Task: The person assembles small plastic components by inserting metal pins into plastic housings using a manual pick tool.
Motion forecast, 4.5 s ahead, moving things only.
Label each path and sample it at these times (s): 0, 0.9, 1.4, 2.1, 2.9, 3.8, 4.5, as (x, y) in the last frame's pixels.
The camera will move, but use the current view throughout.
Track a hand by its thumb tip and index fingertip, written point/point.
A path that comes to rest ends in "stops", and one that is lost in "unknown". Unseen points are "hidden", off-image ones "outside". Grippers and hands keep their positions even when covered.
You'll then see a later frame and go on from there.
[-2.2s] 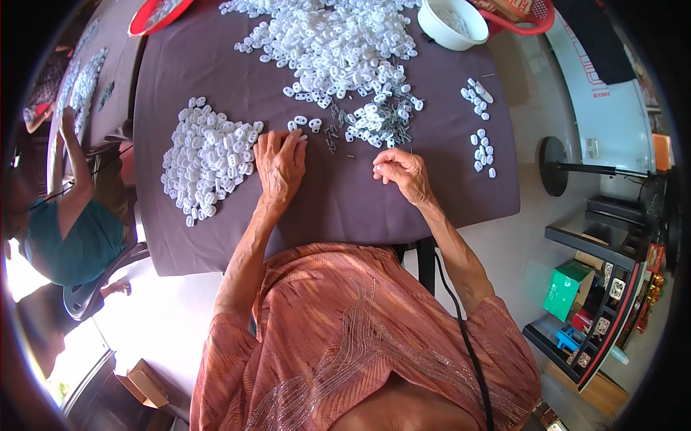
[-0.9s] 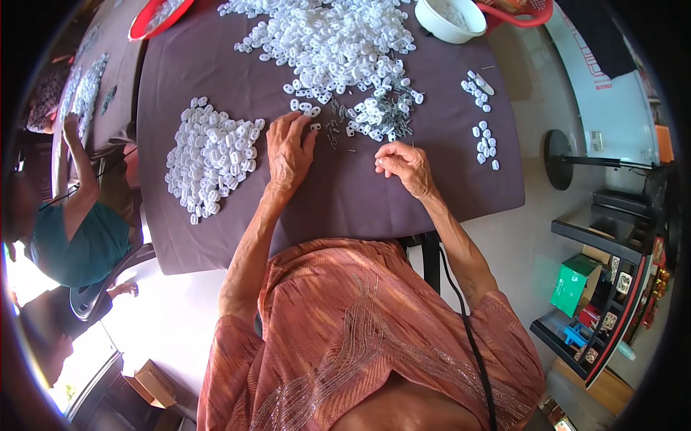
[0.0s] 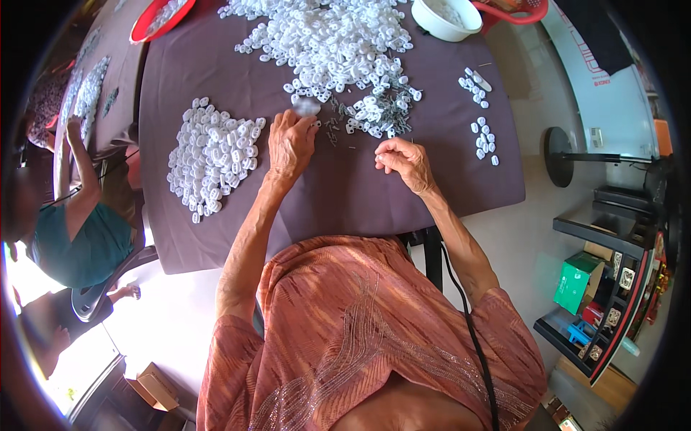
small white plastic insert: (317, 124) (372, 77) (374, 72) (372, 66) (360, 66) (360, 73) (288, 65)
left hand: (313, 124)/(311, 121) (365, 81)/(376, 81) (369, 77)/(378, 75) (366, 73)/(374, 70) (356, 74)/(365, 67) (358, 76)/(362, 72) (282, 66)/(289, 66)
right hand: (382, 156)/(378, 155) (399, 74)/(393, 71) (397, 71)/(394, 67) (391, 69)/(389, 62) (396, 68)/(394, 61) (373, 81)/(376, 80) (329, 114)/(329, 110)

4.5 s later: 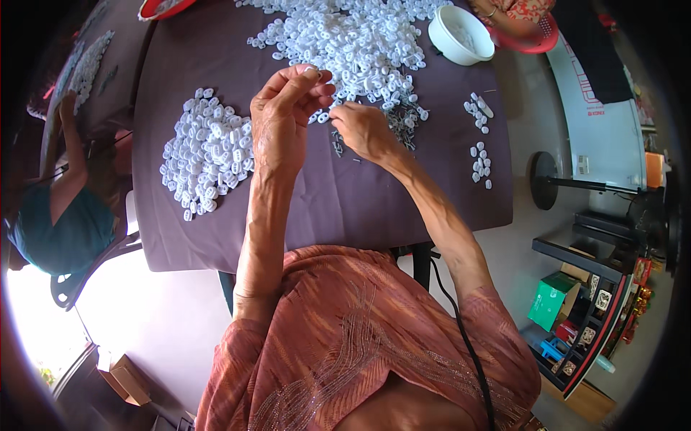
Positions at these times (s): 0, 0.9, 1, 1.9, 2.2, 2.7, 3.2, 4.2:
small white plastic insert: (316, 70) (327, 78) (347, 83) (397, 75) (395, 77) (396, 79) (402, 80) (408, 84)
white oval plastic housing: hidden (369, 92) (382, 90) (417, 87) (418, 88) (418, 92) (433, 84) (431, 78)
left hand: (308, 70)/(314, 71) (324, 80)/(330, 82) (342, 84)/(347, 86) (395, 76)/(398, 78) (391, 77)/(395, 77) (392, 78)/(396, 80) (398, 81)/(401, 83) (408, 86)/(412, 89)
right hand: (336, 123)/(337, 119) (377, 88)/(365, 94) (395, 86)/(381, 89) (419, 96)/(426, 81) (418, 96)/(429, 84) (421, 98)/(423, 83) (436, 88)/(432, 70) (436, 84)/(432, 65)

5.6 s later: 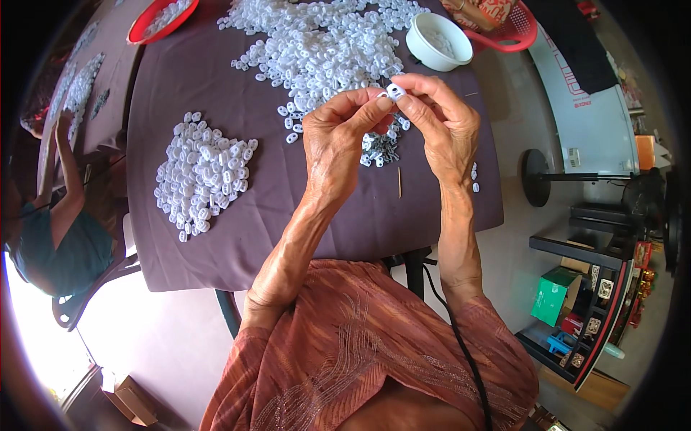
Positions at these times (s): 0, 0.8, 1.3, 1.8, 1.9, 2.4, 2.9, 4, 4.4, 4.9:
small white plastic insert: (383, 95) (386, 100) (386, 96) (385, 96) (384, 98) (386, 107) (386, 111) (384, 105) stops
white oval plastic housing: (395, 92) (394, 96) (393, 91) (391, 94) (390, 95) (390, 98) (391, 105) (388, 99) (398, 90) (396, 91)
left hand: (386, 100)/(386, 97) (388, 106)/(388, 103) (385, 102)/(385, 99) (381, 99)/(385, 102) (376, 98)/(383, 103) (370, 94)/(379, 100) (374, 97)/(383, 105) (387, 108)/(386, 109) (382, 108)/(384, 109) (381, 107)/(384, 108)
right hand: (401, 98)/(398, 80) (401, 100)/(395, 86) (399, 97)/(395, 82) (398, 99)/(393, 87) (394, 102)/(391, 87) (385, 114)/(392, 86) (387, 119)/(392, 92) (394, 101)/(394, 91) (406, 93)/(402, 83) (406, 92)/(402, 84)

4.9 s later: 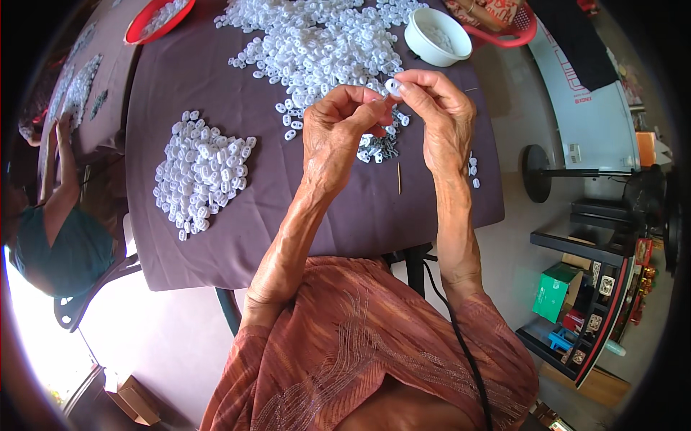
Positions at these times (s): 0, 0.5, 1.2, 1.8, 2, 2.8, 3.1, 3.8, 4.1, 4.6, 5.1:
white oval plastic housing: (394, 86) (389, 87) (387, 90) (386, 92) (390, 91) (385, 90) (383, 92) (376, 92) (378, 97) (380, 101) (382, 103)
left hand: (379, 102)/(382, 104) (377, 102)/(381, 103) (377, 100)/(380, 102) (378, 103)/(381, 105) (379, 101)/(382, 102) (380, 99)/(379, 93) (379, 100)/(377, 93) (368, 94)/(371, 96) (359, 91)/(370, 97) (366, 93)/(374, 99) (369, 95)/(375, 102)
right hand: (404, 87)/(400, 79) (400, 86)/(396, 77) (399, 90)/(396, 78) (396, 94)/(396, 81) (399, 93)/(398, 80) (396, 95)/(396, 81) (393, 95)/(391, 85) (378, 110)/(383, 83) (380, 112)/(382, 87) stops

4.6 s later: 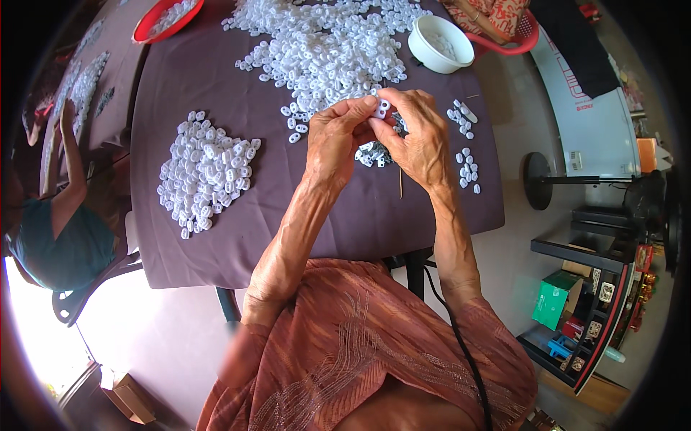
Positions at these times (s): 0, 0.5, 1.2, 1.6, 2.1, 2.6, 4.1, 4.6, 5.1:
white oval plastic housing: (383, 107) (385, 108) (387, 113) (390, 118) (390, 115) (387, 111) (399, 101) (392, 100) (389, 98)
left hand: (370, 98)/(377, 105) (372, 100)/(378, 107) (375, 106)/(380, 113) (378, 110)/(382, 116) (375, 108)/(385, 115) (371, 103)/(383, 111) (378, 102)/(389, 100) (369, 101)/(384, 98) (371, 102)/(383, 98)
right hand: (379, 120)/(382, 95) (378, 118)/(386, 96) (383, 124)/(387, 102) (385, 129)/(388, 107) (387, 125)/(392, 107) (394, 124)/(398, 101) (393, 119)/(405, 86) (386, 118)/(401, 84) (390, 112)/(400, 87)

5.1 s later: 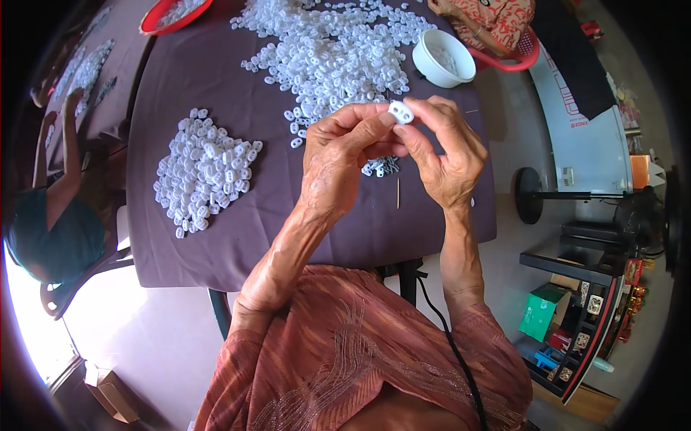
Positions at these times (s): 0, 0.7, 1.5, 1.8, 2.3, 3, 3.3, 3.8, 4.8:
white oval plastic housing: (401, 112) (378, 135) (376, 135) (379, 134) (379, 137) (372, 136) (370, 140) (371, 137) (379, 140)
left hand: (383, 115)/(394, 112) (364, 134)/(373, 137) (362, 133)/(367, 136) (365, 135)/(370, 136) (365, 137)/(370, 140) (359, 136)/(363, 139) (355, 139)/(361, 139) (357, 132)/(365, 137) (359, 133)/(374, 139)
right hand: (400, 126)/(413, 103) (382, 136)/(381, 127) (389, 138)/(382, 125) (389, 139)/(383, 123) (388, 140)/(381, 127) (381, 139)/(377, 129) (380, 137)/(373, 128) (376, 138)/(370, 124) (384, 152)/(387, 130)

